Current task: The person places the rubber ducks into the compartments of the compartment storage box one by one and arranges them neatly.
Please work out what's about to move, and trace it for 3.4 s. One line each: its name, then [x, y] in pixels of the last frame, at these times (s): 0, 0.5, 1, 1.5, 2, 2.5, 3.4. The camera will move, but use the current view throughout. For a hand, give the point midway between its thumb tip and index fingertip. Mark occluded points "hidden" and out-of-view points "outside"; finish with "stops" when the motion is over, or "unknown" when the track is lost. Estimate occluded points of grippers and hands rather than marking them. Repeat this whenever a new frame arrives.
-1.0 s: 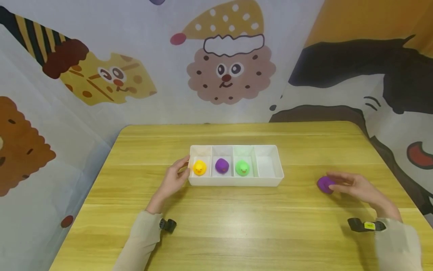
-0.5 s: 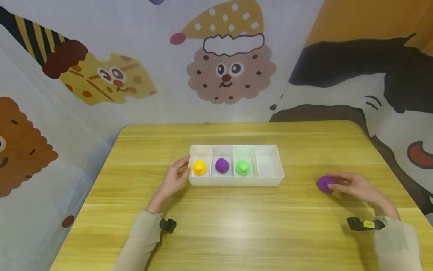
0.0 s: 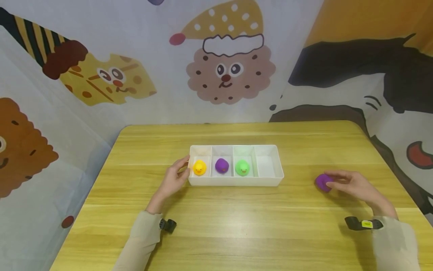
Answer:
purple rubber duck: [324, 182] [320, 178] [310, 173] [298, 165] [282, 157] [267, 159] hidden
right hand: [330, 179] [325, 174] [313, 170] [301, 162] [284, 154] [268, 158] unknown

